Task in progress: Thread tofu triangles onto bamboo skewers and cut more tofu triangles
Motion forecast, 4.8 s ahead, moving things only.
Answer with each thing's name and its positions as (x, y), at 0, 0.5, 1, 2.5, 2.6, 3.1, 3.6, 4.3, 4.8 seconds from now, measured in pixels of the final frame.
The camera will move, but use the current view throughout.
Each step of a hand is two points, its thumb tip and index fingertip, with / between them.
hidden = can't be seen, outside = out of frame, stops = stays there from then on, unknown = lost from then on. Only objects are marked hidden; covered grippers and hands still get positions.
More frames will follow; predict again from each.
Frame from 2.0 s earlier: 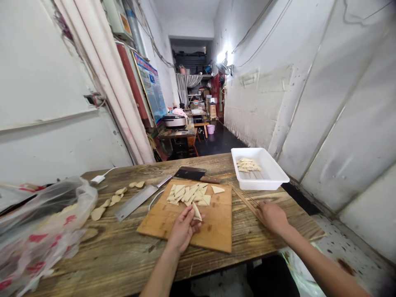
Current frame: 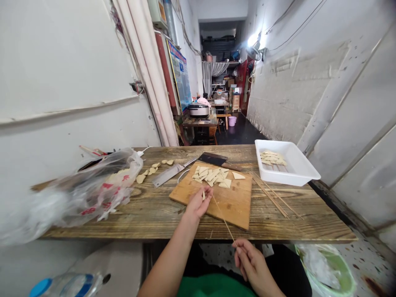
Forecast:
tofu triangle: (204, 196) (209, 191) (207, 197) (211, 197) (212, 197) (213, 199) (216, 201) (218, 202) (219, 204)
left hand: (202, 186)/(206, 186) (208, 189)/(206, 185) (208, 197)/(208, 187) (210, 193)/(210, 192) (211, 194)/(210, 193) (212, 195)/(211, 194) (215, 197)/(215, 196) (219, 202)/(219, 200) (218, 200)/(218, 200)

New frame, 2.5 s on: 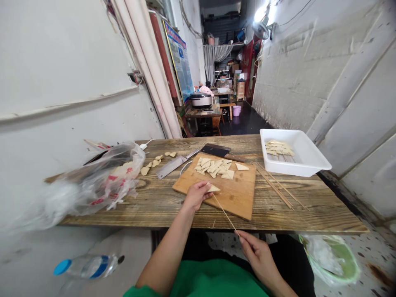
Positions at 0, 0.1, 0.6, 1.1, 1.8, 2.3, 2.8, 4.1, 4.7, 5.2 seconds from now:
bamboo skewer: (226, 214) (226, 214) (227, 214) (228, 214) (230, 216) (230, 216) (231, 217) (233, 209) (246, 203) (247, 204)
tofu triangle: (213, 189) (214, 189) (215, 190) (218, 192) (221, 193) (222, 195) (222, 196) (230, 198) (243, 192) (244, 194)
left hand: (213, 185)/(212, 184) (213, 185)/(212, 184) (215, 186)/(214, 185) (217, 188)/(217, 188) (221, 193)/(221, 192) (220, 191)/(221, 191) (220, 192)/(221, 192) (227, 194)/(229, 195) (225, 175)/(233, 172) (224, 178)/(230, 176)
right hand: (241, 239)/(234, 233) (241, 239)/(234, 232) (241, 239)/(235, 232) (240, 236)/(235, 233) (239, 236)/(233, 236) (239, 238)/(233, 237) (241, 243)/(233, 240) (240, 227)/(236, 231) (252, 220)/(247, 223) (253, 222)/(248, 225)

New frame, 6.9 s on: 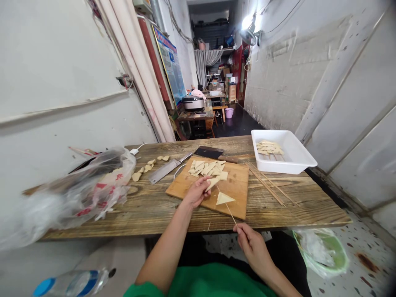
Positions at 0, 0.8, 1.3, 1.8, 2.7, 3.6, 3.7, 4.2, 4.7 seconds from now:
bamboo skewer: (228, 207) (227, 212) (227, 213) (227, 211) (228, 207) (229, 207) (228, 209) (229, 209) (240, 205)
tofu triangle: (223, 199) (222, 202) (222, 202) (222, 201) (224, 197) (227, 201) (225, 203) (227, 204) (238, 200)
tofu triangle: (213, 182) (214, 186) (216, 188) (217, 189) (220, 188) (221, 186) (219, 188) (223, 190) (235, 191)
left hand: (211, 182)/(211, 178) (212, 185)/(213, 184) (215, 187)/(216, 188) (215, 185)/(219, 186) (217, 184)/(221, 185) (216, 184)/(220, 186) (216, 182)/(218, 184) (222, 184)/(223, 187) (214, 179)/(217, 175)
right hand: (238, 230)/(234, 233) (237, 233)/(232, 235) (237, 233)/(232, 235) (236, 232)/(230, 232) (237, 227)/(231, 226) (237, 226)/(230, 224) (236, 228)/(229, 226) (237, 229)/(230, 226) (246, 223)/(241, 221)

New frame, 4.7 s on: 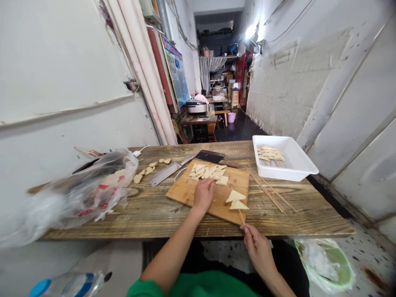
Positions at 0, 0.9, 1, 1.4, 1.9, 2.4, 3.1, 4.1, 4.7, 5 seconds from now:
bamboo skewer: (239, 211) (239, 213) (234, 214) (225, 217) (222, 218) (222, 220) stops
tofu triangle: (238, 205) (237, 207) (232, 209) (223, 212) (220, 214) (219, 216) stops
tofu triangle: (235, 196) (233, 198) (228, 199) (219, 203) (216, 204) (214, 207) stops
tofu triangle: (209, 179) (209, 181) (206, 184) (204, 190) (208, 190) (208, 193) stops
left hand: (215, 183)/(217, 179) (208, 182)/(208, 178) (205, 185)/(205, 182) (205, 190)/(205, 183) (206, 190)/(205, 186) (206, 189)/(207, 189) stops
right hand: (245, 230)/(240, 228) (245, 231)/(239, 231) (241, 232)/(235, 233) (233, 233)/(229, 239) (231, 235)/(226, 240) (230, 238)/(226, 243) (231, 239)/(226, 242) (234, 241)/(228, 243) stops

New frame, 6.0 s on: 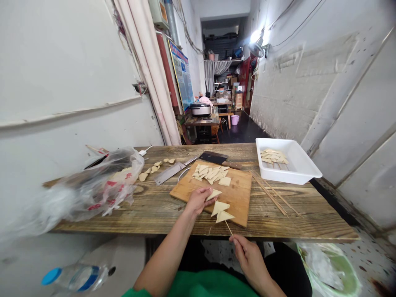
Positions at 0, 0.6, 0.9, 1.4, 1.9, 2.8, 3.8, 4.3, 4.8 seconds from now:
bamboo skewer: (226, 221) (227, 221) (228, 219) (231, 212) (233, 216) (232, 215) (238, 212) (282, 157) (276, 157)
tofu triangle: (223, 216) (225, 217) (227, 214) (232, 207) (232, 212) (232, 212) (238, 207) (288, 157) (282, 157)
tofu triangle: (220, 207) (221, 207) (223, 204) (227, 198) (229, 198) (228, 201) (234, 198) (280, 155) (275, 155)
tofu triangle: (213, 194) (217, 196) (219, 195) (224, 189) (224, 189) (224, 189) (231, 187) (274, 153) (269, 154)
left hand: (213, 190)/(214, 190) (218, 193)/(218, 192) (218, 190)/(219, 191) (231, 204)/(233, 207) (227, 197)/(231, 200) (221, 189)/(225, 191) (219, 188)/(221, 188) (212, 193)/(209, 188) (213, 195)/(210, 189)
right hand: (234, 240)/(229, 241) (235, 240)/(229, 241) (236, 238)/(230, 239) (238, 231)/(231, 231) (238, 233)/(232, 233) (238, 233)/(232, 233) (248, 228)/(241, 227) (291, 163)/(293, 162) (286, 156)/(290, 153)

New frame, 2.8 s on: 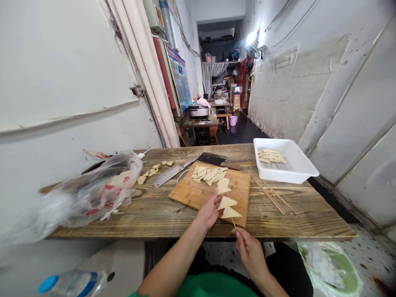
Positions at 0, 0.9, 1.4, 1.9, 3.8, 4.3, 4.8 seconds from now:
bamboo skewer: (231, 216) (237, 212) (280, 157) (273, 157) stops
tofu triangle: (230, 213) (236, 208) (285, 156) (279, 157) hidden hidden hidden
tofu triangle: (226, 202) (232, 198) (278, 155) (273, 155) hidden hidden hidden
tofu triangle: (223, 190) (229, 188) (271, 153) (267, 154) hidden hidden hidden
tofu triangle: hidden hidden (222, 182) (222, 182) hidden (219, 195) (218, 193)
left hand: (219, 190)/(224, 192) (217, 189)/(220, 189) (211, 194)/(208, 189) (211, 196)/(209, 190) unknown
right hand: (237, 234)/(231, 234) (246, 228)/(240, 228) (289, 162)/(291, 162) (283, 155)/(287, 152) (250, 218)/(254, 228) (255, 217)/(251, 218) (255, 219)/(252, 221)

